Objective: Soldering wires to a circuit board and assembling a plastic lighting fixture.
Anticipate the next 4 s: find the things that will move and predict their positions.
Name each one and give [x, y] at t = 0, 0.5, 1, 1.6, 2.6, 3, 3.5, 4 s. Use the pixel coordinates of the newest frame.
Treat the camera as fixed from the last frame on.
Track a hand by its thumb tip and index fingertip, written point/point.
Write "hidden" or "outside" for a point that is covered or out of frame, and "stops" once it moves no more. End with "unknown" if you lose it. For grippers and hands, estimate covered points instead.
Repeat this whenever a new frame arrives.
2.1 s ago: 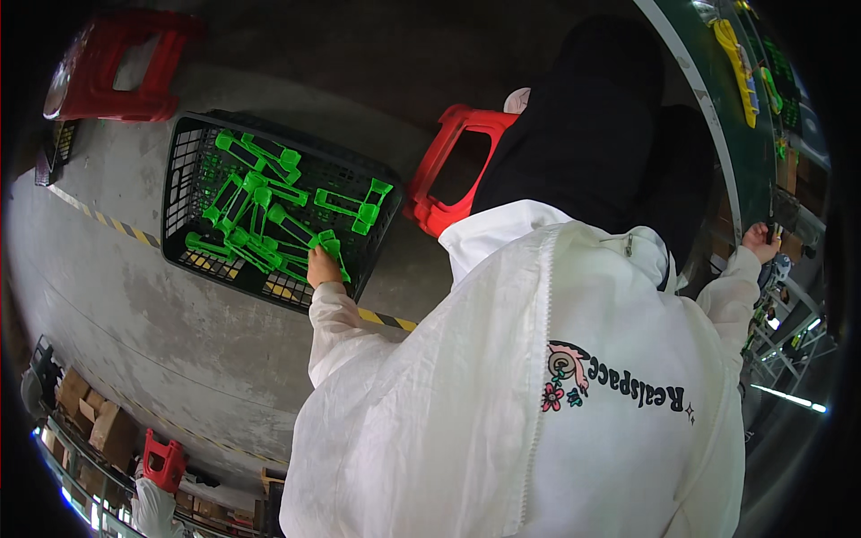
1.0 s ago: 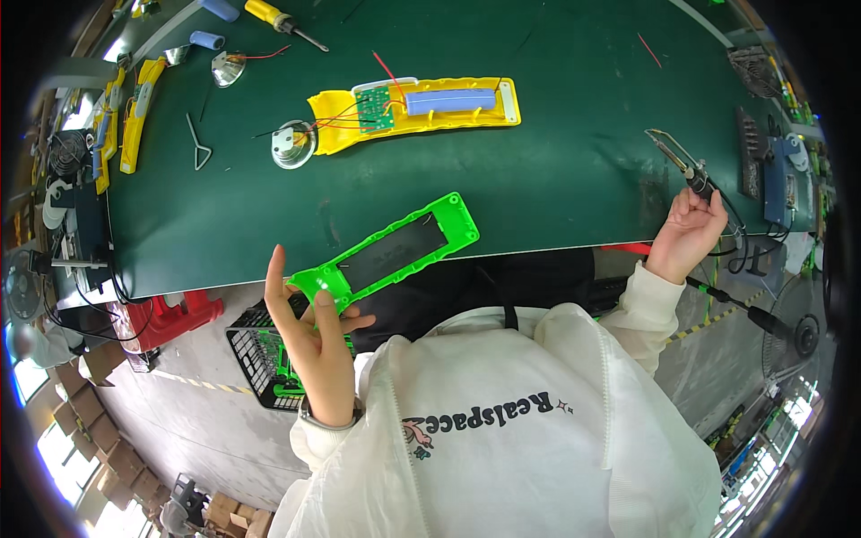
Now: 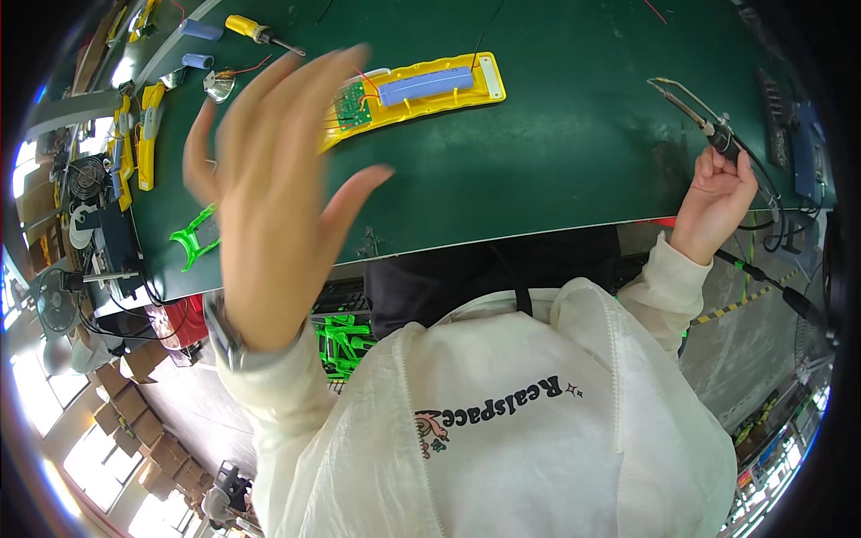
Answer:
yellow lamp housing with circuit board and wires: [397, 94] [537, 106] [532, 108] [524, 88] [516, 92] [515, 95] [529, 93] [550, 90]
soldering iron with solder feed tube: [722, 139] [744, 106] [725, 109] [713, 137] [680, 85] [671, 95] [686, 105] [686, 110]
left hand: [334, 161]/[326, 84] [500, 155]/[534, 159] [493, 159]/[495, 79] [518, 130]/[534, 117] [503, 114]/[518, 97] [501, 107]/[511, 93] [522, 98]/[524, 86] [530, 103]/[540, 86]
right hand: [745, 156]/[725, 139] [766, 127]/[746, 113] [743, 128]/[734, 113] [732, 157]/[738, 128] [723, 117]/[706, 64] [680, 107]/[699, 88] [725, 121]/[719, 84] [708, 104]/[690, 64]

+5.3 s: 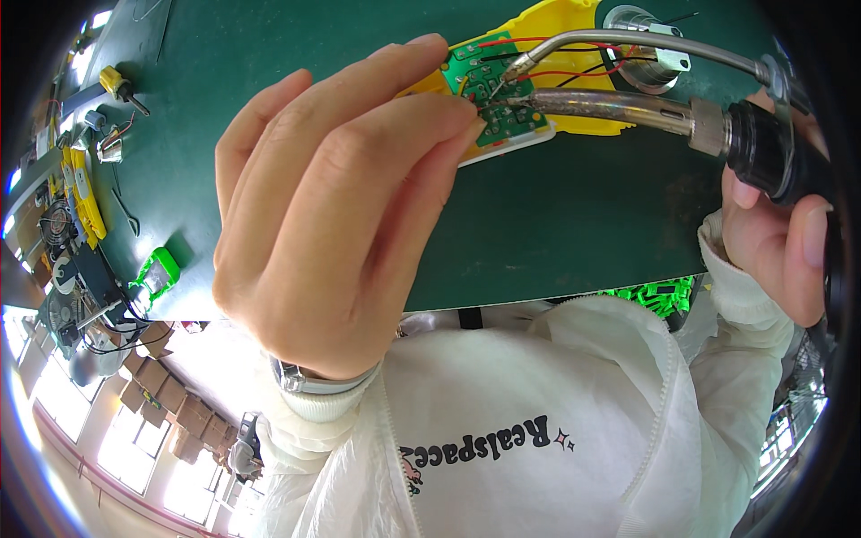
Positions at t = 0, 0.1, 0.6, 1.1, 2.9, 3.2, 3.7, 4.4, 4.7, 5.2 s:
soldering iron with solder feed tube: [757, 144] [755, 140] [753, 137] [745, 129] [755, 158] [752, 154] [754, 154] [753, 150] [755, 149] [760, 156]
left hand: [416, 118]/[425, 96] [417, 120]/[421, 94] [418, 117]/[423, 91] [423, 120]/[430, 102] [436, 126]/[450, 113] [436, 126]/[450, 112] unknown
right hand: [785, 146]/[815, 207] [779, 147]/[814, 199] [767, 148]/[800, 181] [779, 149]/[783, 168] [806, 220]/[773, 188] [791, 193]/[791, 196] [771, 153]/[803, 213] [765, 140]/[800, 190] [772, 137]/[808, 190] [774, 142]/[808, 197]

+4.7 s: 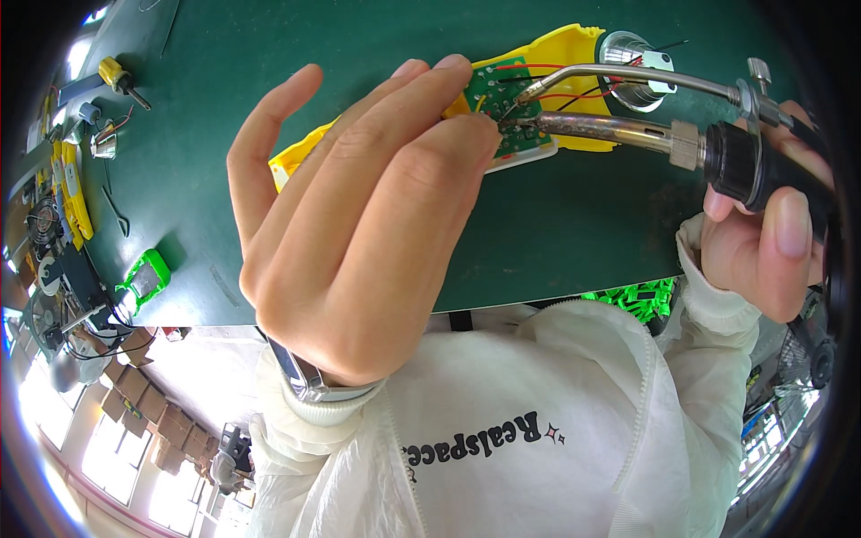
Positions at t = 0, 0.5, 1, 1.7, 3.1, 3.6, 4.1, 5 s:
yellow lamp housing with circuit board and wires: [464, 109] [467, 109] [468, 108] [468, 108] [471, 116] [469, 120] [468, 117] [432, 107]
soldering iron with solder feed tube: [733, 160] [737, 167] [738, 156] [750, 162] [742, 183] [744, 195] [802, 169] [782, 160]
left hand: [447, 137]/[464, 125] [448, 135]/[466, 123] [447, 132]/[456, 121] [448, 133]/[453, 120] [453, 145]/[467, 132] [457, 150]/[466, 135] [451, 145]/[464, 132] [339, 167]/[268, 86]
right hand: [750, 149]/[782, 195] [752, 154]/[782, 200] [754, 141]/[783, 180] [792, 202]/[781, 170] [771, 173]/[794, 223] [785, 245]/[766, 241] unknown

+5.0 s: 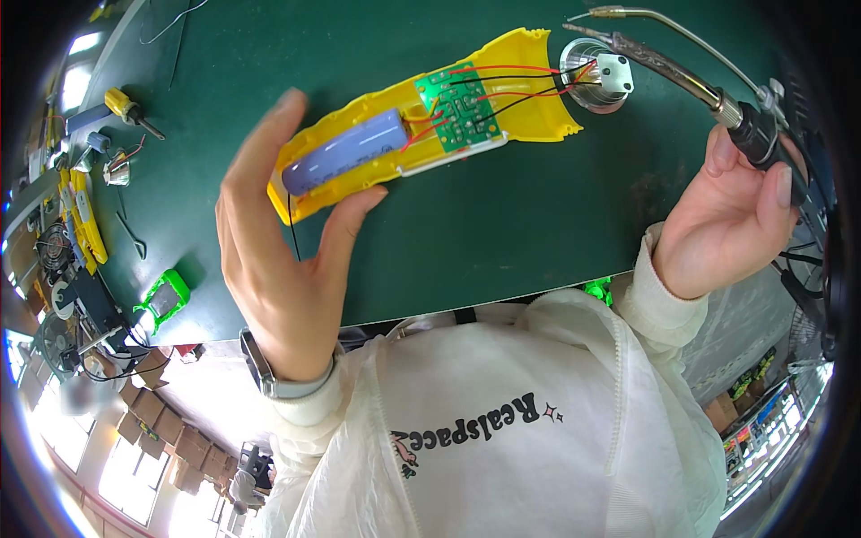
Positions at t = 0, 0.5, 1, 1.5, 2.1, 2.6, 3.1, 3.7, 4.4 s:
soldering iron with solder feed tube: [756, 134] [730, 134] [710, 135] [703, 153] [676, 173] [679, 176] [676, 175] stops
left hand: [346, 185]/[277, 117] [300, 289]/[294, 269] [420, 178]/[417, 156] [425, 124]/[427, 115] stops
right hand: [785, 190]/[752, 121] [772, 187]/[754, 116] [761, 173]/[730, 113] [750, 193]/[726, 136] [715, 219]/[734, 155] [715, 221]/[739, 146] [715, 218]/[734, 153] [712, 218]/[732, 156] [711, 223]/[730, 160]

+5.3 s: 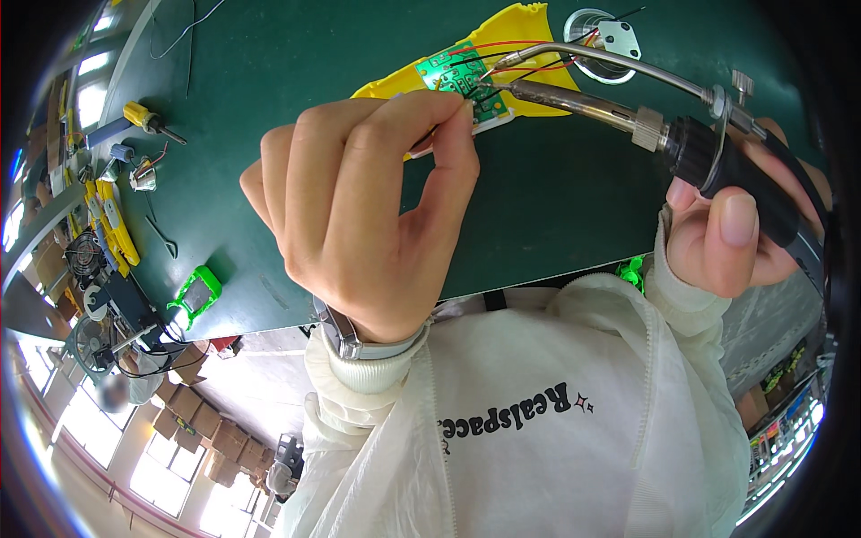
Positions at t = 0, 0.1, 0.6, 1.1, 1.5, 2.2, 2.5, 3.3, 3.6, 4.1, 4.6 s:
yellow lamp housing with circuit board and wires: [428, 85] [428, 85] [435, 83] [436, 83] [436, 84] [438, 88] [438, 88] [445, 88] [446, 88] hidden hidden
soldering iron with solder feed tube: [696, 152] [696, 152] [708, 161] [704, 153] [697, 147] [705, 147] [708, 143] [719, 149] [715, 148] [715, 150] [710, 153]
left hand: [435, 108]/[436, 106] [434, 109]/[435, 108] [415, 126]/[413, 105] [425, 114]/[429, 95] [429, 128]/[441, 106] [418, 117]/[426, 98] [427, 109]/[441, 91] [430, 121]/[442, 107] [425, 126]/[438, 110] unknown
right hand: [732, 176]/[775, 144] [731, 172]/[777, 149] [724, 152]/[761, 186] [735, 142]/[746, 197] [730, 130]/[739, 185] [737, 137]/[743, 187] [740, 135]/[751, 173] [725, 138]/[749, 154] [723, 147]/[756, 152] [719, 158]/[759, 147] [724, 169]/[770, 147]

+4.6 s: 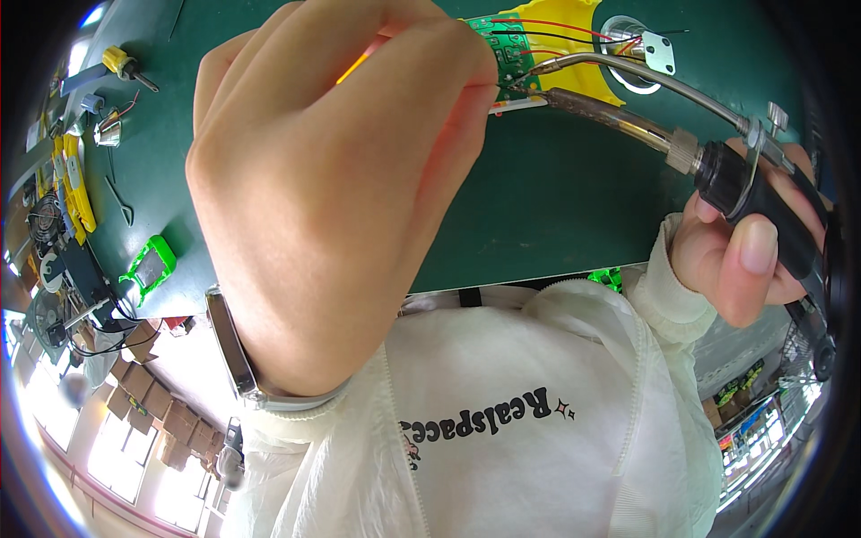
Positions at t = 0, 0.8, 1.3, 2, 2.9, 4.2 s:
yellow lamp housing with circuit board and wires: hidden [457, 63] [470, 76] [474, 83] [474, 60] outside
soldering iron with solder feed tube: [725, 178] [748, 119] [743, 137] [729, 220] [757, 147] [776, 171]
right hand: [740, 195]/[780, 183] [722, 144]/[772, 132] [741, 165]/[766, 153] [740, 285]/[772, 220] [795, 203]/[800, 144] [792, 260]/[807, 175]

